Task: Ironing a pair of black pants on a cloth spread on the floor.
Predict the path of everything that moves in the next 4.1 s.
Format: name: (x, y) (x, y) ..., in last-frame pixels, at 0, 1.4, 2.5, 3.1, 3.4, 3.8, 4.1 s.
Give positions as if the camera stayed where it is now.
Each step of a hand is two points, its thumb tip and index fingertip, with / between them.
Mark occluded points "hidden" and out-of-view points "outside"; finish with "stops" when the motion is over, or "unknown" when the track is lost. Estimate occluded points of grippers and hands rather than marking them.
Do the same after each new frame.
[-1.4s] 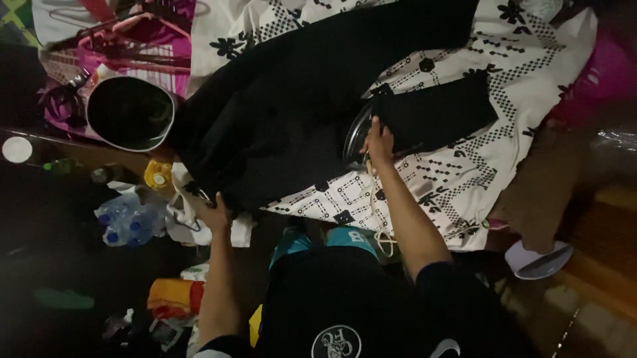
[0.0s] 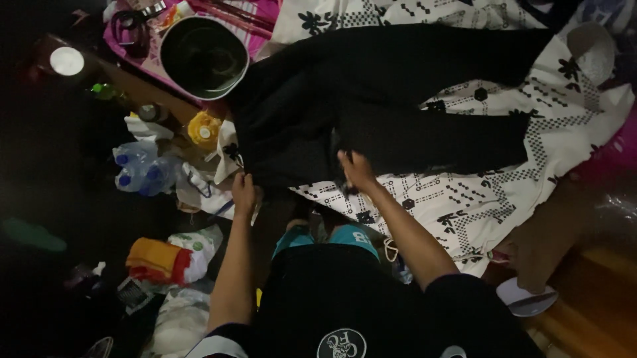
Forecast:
black pants: (348, 104) (350, 103) (342, 112) (328, 109) stops
dark clothes iron with white cord: (344, 161) (287, 166) (480, 179) (463, 212) (461, 207) (465, 210) (468, 207)
left hand: (247, 173)/(249, 177) (253, 176)/(248, 174) (250, 163)/(225, 155) (234, 155)/(221, 158) (238, 154)/(219, 154) (241, 155)/(224, 149) (242, 159)/(215, 156)
right hand: (338, 153)/(342, 164) (278, 170)/(288, 172) (486, 186)/(482, 192) (458, 217)/(465, 216) (455, 213)/(461, 213) (460, 216)/(472, 217) (463, 214)/(481, 218)

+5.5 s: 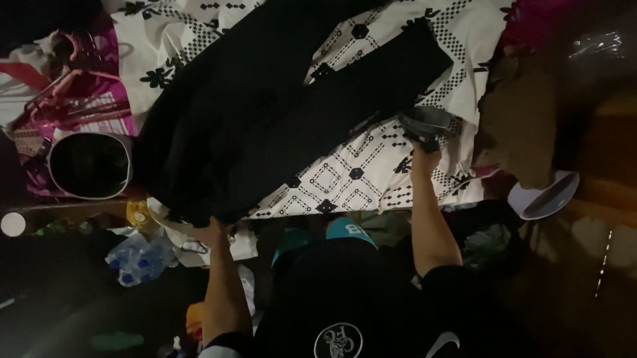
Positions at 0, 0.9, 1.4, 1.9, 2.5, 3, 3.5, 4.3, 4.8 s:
black pants: (261, 111) (265, 114) (259, 106) (258, 101) (248, 94) (258, 108) (267, 103) (268, 111) (269, 131)
left hand: (210, 213)/(201, 215) (210, 210)/(196, 215) (208, 204)/(195, 210) (207, 202)/(174, 214) (249, 197)/(230, 173) (247, 193)/(241, 181) (250, 198)/(232, 179) (243, 207)/(237, 200) (259, 225)/(255, 222)
right hand: (417, 141)/(424, 137) (424, 142)/(430, 141) (420, 140)/(425, 138) (417, 136)/(429, 135) (412, 157)/(411, 160) (376, 94)/(400, 95) (429, 67)/(442, 54) (507, 57)/(502, 53) (475, 59)/(473, 66)

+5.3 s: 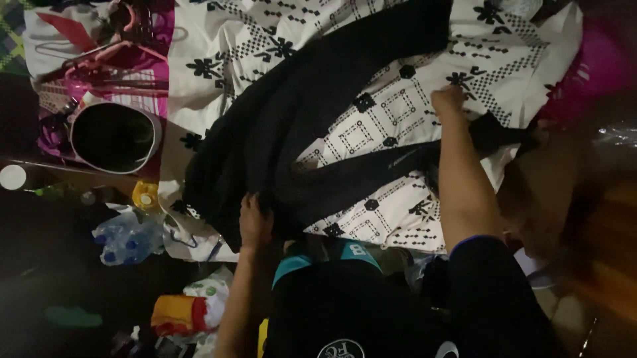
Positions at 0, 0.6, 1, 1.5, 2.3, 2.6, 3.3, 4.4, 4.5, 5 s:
black pants: (279, 144) (282, 148) (280, 147) (287, 148) (295, 166) (295, 169) (296, 160) (311, 159) (311, 158) (317, 166)
dark clothes iron with white cord: (433, 177) (433, 177) (433, 177) (433, 177) (433, 177) (433, 177) (433, 177) (433, 177) (433, 177) (434, 209)
left hand: (270, 210)/(257, 191) (275, 201)/(255, 180) (276, 203)/(253, 181) (271, 205)/(254, 181) (178, 221)/(168, 220) (160, 208)/(137, 205) (271, 200)/(266, 191) (215, 200)/(188, 191) (227, 209)/(202, 202) (246, 216)/(224, 208)
right hand: (433, 96)/(441, 102) (420, 50)/(422, 48) (416, 52)/(420, 57) (447, 74)/(444, 72) (481, 80)/(482, 68) (472, 86)/(474, 77) (475, 72)/(467, 73) (393, 204)/(397, 209) (407, 214)/(410, 219) (434, 192)/(443, 191)

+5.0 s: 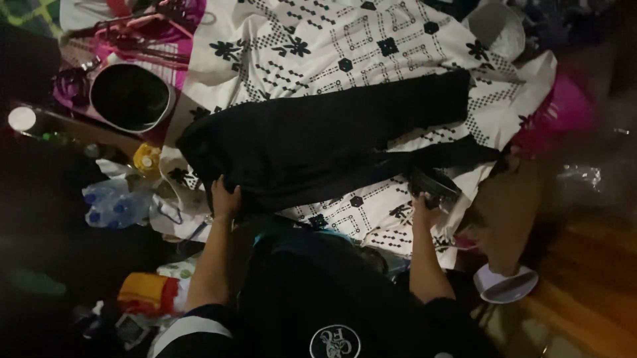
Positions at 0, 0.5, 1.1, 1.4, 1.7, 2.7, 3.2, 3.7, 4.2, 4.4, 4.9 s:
dark clothes iron with white cord: (432, 186) (421, 185) (196, 173) (196, 169) (184, 166) (181, 158) (203, 156) (201, 157) (229, 149) (227, 142) (242, 135)
left hand: (239, 183)/(219, 170) (216, 177)/(202, 176) (215, 181)/(216, 183) (214, 181)/(216, 182) (220, 181)/(219, 183) (219, 185)/(218, 188) (209, 183)/(197, 178) (215, 187)/(197, 167) (224, 185)/(200, 165) (222, 187)/(200, 166) (231, 175)/(211, 154)
right hand: (422, 191)/(428, 193) (431, 180)/(436, 183) (250, 158)/(260, 164) (242, 164)/(255, 164) (231, 162)/(243, 159) (234, 161)/(245, 159) (242, 158)/(254, 151) (235, 157)/(249, 157) (253, 150)/(266, 152) (252, 137)/(264, 143) (265, 131)/(275, 137)

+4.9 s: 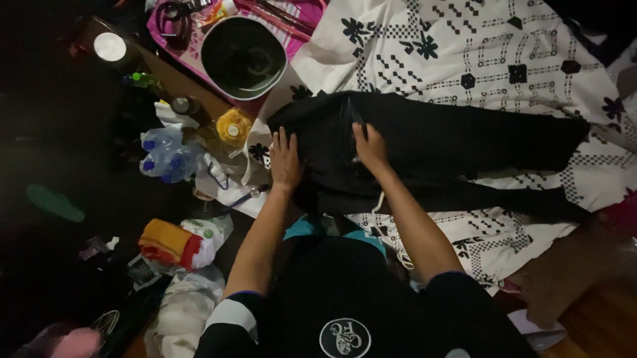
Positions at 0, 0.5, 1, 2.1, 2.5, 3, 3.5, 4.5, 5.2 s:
black pants: (400, 151) (406, 157) (407, 156) (414, 155) (418, 151) (378, 151) (381, 152) (386, 156) (379, 156)
dark clothes iron with white cord: (355, 131) (368, 134) (376, 142) (385, 145) (401, 134) (409, 129) (418, 132) (429, 142) (427, 147)
left hand: (303, 158)/(293, 132) (296, 152)/(291, 122) (305, 156)/(292, 121) (307, 161)/(293, 121) (307, 161)/(292, 119) (304, 163)/(290, 121) (302, 160)/(286, 122) (299, 160)/(283, 124) (320, 176)/(311, 150)
right hand: (354, 126)/(359, 134) (370, 129)/(369, 137) (378, 135)/(382, 138) (393, 135)/(397, 138) (407, 127)/(405, 132) (419, 119)/(417, 127) (431, 122)/(431, 129) (443, 133)/(441, 141) (441, 141)/(439, 147)

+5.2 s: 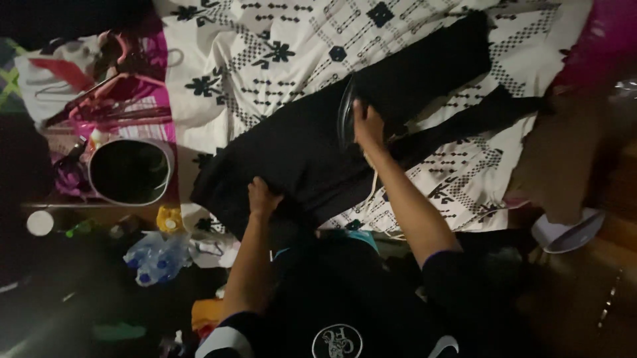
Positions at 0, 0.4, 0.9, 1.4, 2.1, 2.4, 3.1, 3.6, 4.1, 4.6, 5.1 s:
black pants: (323, 144) (325, 145) (327, 144) (327, 146) (322, 136) (320, 135) (324, 137) (325, 136) (325, 137) (322, 135) (320, 130)
dark clothes iron with white cord: (352, 114) (364, 109) (375, 108) (403, 95) (380, 99) (383, 75) (402, 89) (417, 83) (435, 77) (447, 57) (439, 62)
left hand: (282, 195)/(261, 179) (279, 199)/(255, 179) (279, 200)/(254, 180) (278, 196)/(253, 175) (303, 180)/(297, 167) (304, 177)/(293, 166) (306, 183)/(289, 167) (303, 182)/(288, 170) (304, 184)/(289, 168) (301, 184)/(287, 170) (296, 167)/(285, 163)
right hand: (356, 103)/(365, 105) (366, 99)/(378, 103) (386, 93)/(390, 103) (422, 77)/(409, 89) (387, 75)/(385, 89) (390, 57)/(394, 61) (414, 61)/(415, 68) (434, 55)/(427, 65) (454, 46)/(448, 61) (472, 25)/(458, 46) (464, 30)/(450, 52)

